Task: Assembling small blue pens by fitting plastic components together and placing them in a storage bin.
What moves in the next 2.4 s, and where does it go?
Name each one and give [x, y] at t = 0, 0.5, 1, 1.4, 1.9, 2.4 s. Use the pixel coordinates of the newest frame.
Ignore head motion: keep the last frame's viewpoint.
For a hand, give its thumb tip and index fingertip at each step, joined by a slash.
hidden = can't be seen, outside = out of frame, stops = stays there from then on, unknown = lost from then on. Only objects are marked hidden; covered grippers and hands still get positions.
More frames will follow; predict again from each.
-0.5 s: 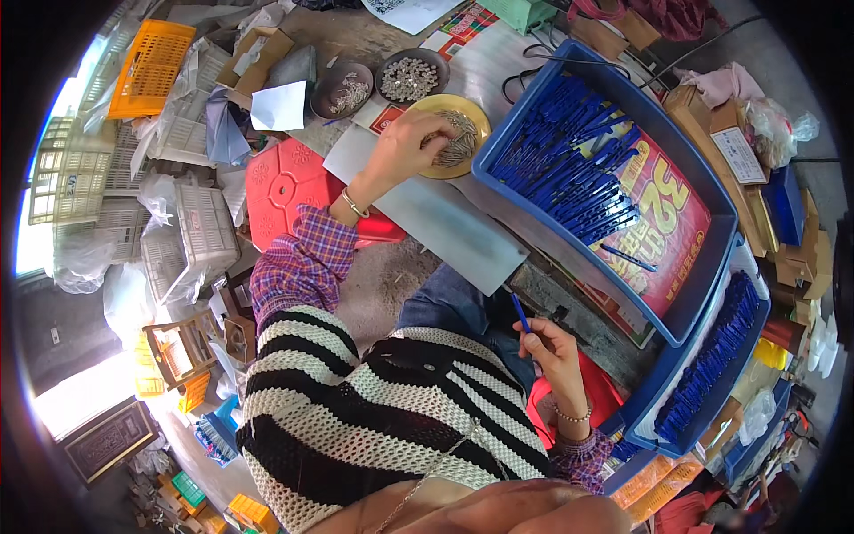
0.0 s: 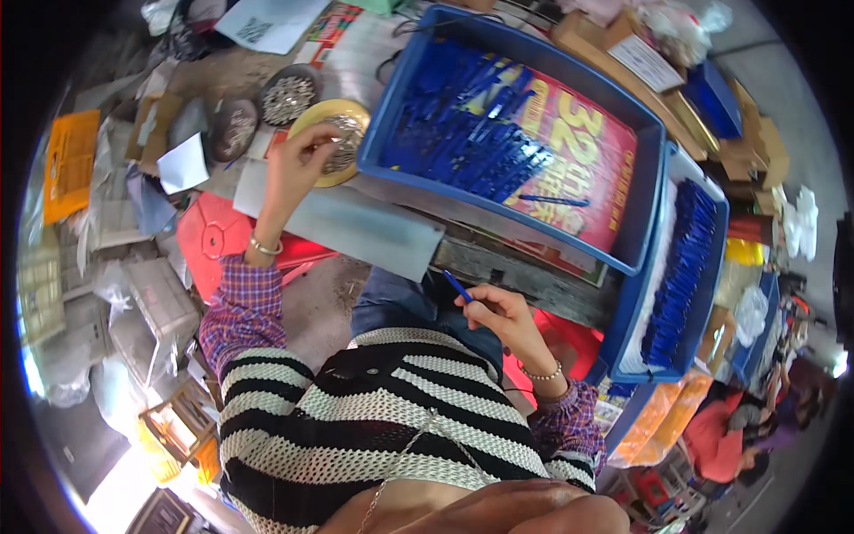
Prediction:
blue plastic pen barrel: [463, 294] [491, 278] [489, 290] stops
left hand: [329, 148]/[333, 137] [393, 195]/[398, 184] [475, 255]/[478, 249] [475, 258]/[477, 252] [474, 271]/[477, 264] [474, 256]/[475, 250]
right hand: [470, 306]/[460, 303] [497, 284]/[479, 283] [497, 291]/[475, 296] stops

